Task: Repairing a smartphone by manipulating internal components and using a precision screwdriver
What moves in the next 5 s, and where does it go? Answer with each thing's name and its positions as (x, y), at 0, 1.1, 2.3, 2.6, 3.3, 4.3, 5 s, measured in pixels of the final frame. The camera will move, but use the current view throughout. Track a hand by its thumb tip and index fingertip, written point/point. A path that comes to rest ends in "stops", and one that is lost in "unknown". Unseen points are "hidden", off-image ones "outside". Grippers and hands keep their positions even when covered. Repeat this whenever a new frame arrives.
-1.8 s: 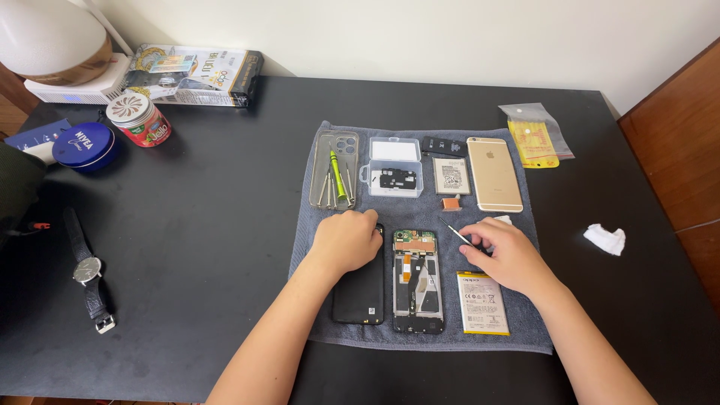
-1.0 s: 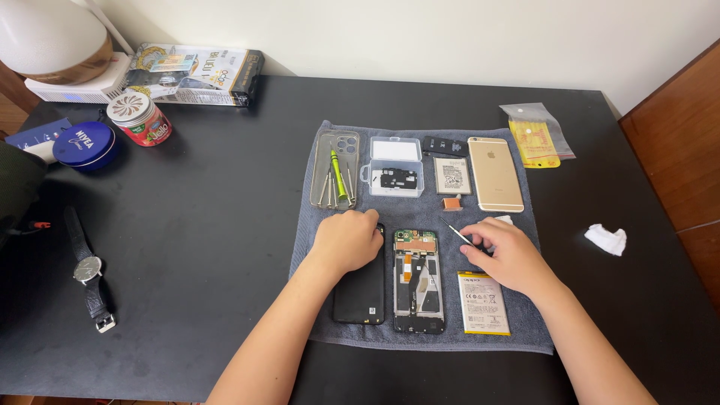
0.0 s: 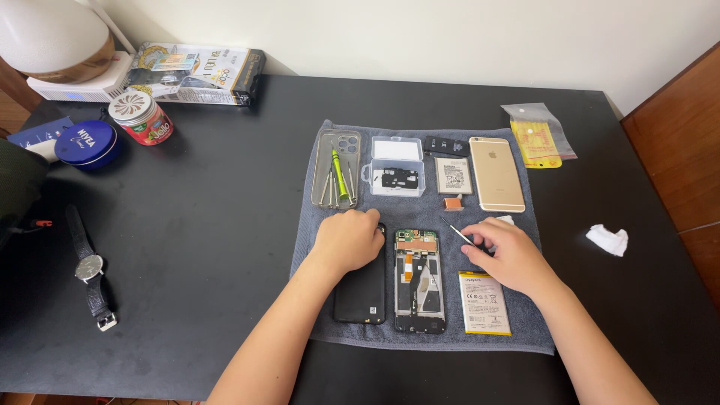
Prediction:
left hand: (374, 232)/(367, 232) (374, 231)/(367, 233) (375, 231)/(368, 232) (374, 231)/(367, 232) (375, 231)/(367, 232) (406, 236)/(401, 233) (415, 258)/(426, 254)

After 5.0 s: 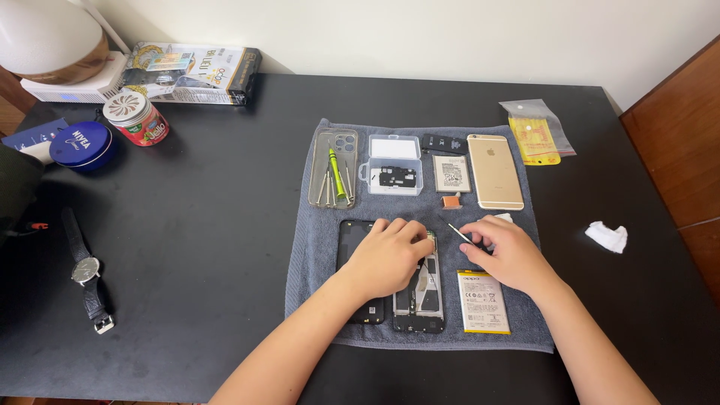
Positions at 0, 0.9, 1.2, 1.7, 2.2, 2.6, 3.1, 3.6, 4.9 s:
black phone back cover: (350, 253) (350, 253) (350, 253) (350, 253) (350, 253) (350, 253) (350, 253) (350, 253) (363, 277)
left hand: (414, 257)/(425, 253) (417, 256)/(424, 255) (415, 258)/(423, 254) (420, 255)/(422, 251) (414, 256)/(422, 249) (417, 258)/(420, 257) (416, 245)/(417, 249) (422, 252)/(429, 248) (351, 237)/(366, 223)

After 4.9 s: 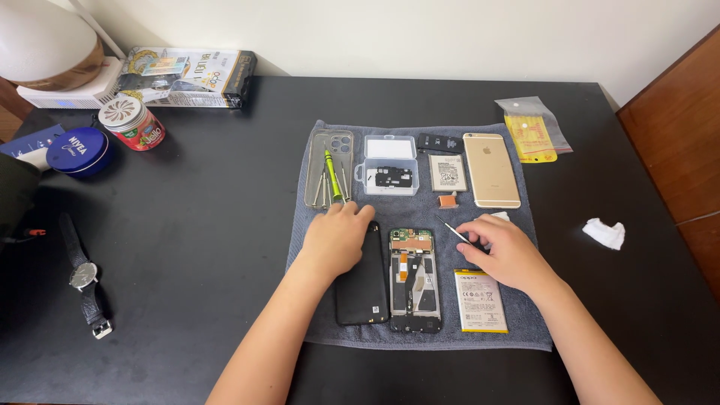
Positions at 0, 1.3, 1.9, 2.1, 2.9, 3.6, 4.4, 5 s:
left hand: (347, 238)/(362, 223) (386, 239)/(390, 232) (379, 235)/(391, 231) (379, 235)/(391, 231) (389, 233)/(389, 235) (395, 237)/(389, 238) (399, 235)/(394, 239) (398, 235)/(397, 234)

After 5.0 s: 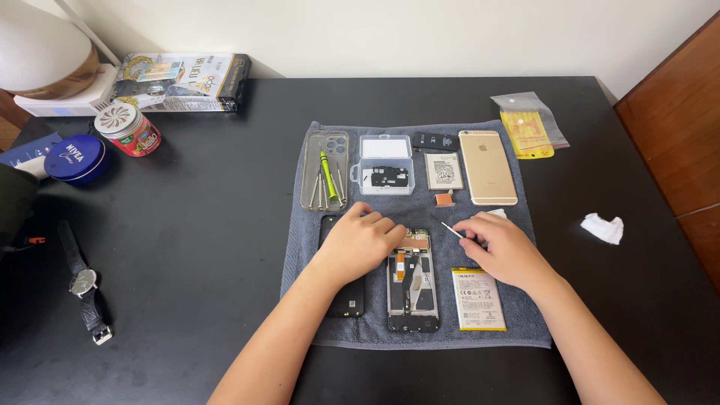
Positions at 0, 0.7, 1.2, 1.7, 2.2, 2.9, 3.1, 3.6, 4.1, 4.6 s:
black phone back cover: (348, 295) (348, 295) (348, 295) (348, 295) (348, 295) (348, 295) (340, 282) (332, 279) (342, 296) (342, 296)
left hand: (394, 235)/(394, 234) (397, 240)/(391, 238) (401, 235)/(397, 238) (404, 230)/(401, 229) (371, 207)/(381, 198) (368, 242)/(367, 223) (367, 245)/(363, 223) (368, 241)/(361, 218) (387, 247)/(383, 245) (386, 247)/(384, 247)
right hand: (465, 243)/(454, 231) (465, 244)/(455, 232) (466, 244)/(454, 232) (465, 243)/(454, 231) (466, 244)/(455, 232) (466, 244)/(454, 233) (466, 245)/(455, 233) (469, 235)/(462, 227) (423, 233)/(423, 232) (412, 233)/(414, 232)

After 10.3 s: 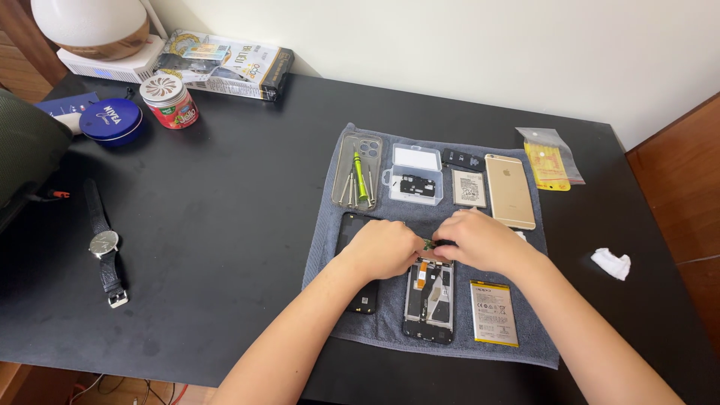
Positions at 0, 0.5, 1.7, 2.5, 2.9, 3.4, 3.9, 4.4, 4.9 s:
left hand: (411, 254)/(412, 252) (412, 254)/(413, 253) (383, 231)/(384, 234) (380, 231)/(382, 235) (383, 229)/(388, 226) (385, 228)/(387, 226) (390, 225)/(391, 225) stops
right hand: (441, 250)/(438, 246) (440, 246)/(446, 249) (421, 224)/(422, 227) (414, 221)/(419, 228) (418, 227)/(417, 220) (418, 231)/(414, 225) (412, 232)/(407, 223) (414, 227)/(410, 224) (414, 230)/(413, 231)

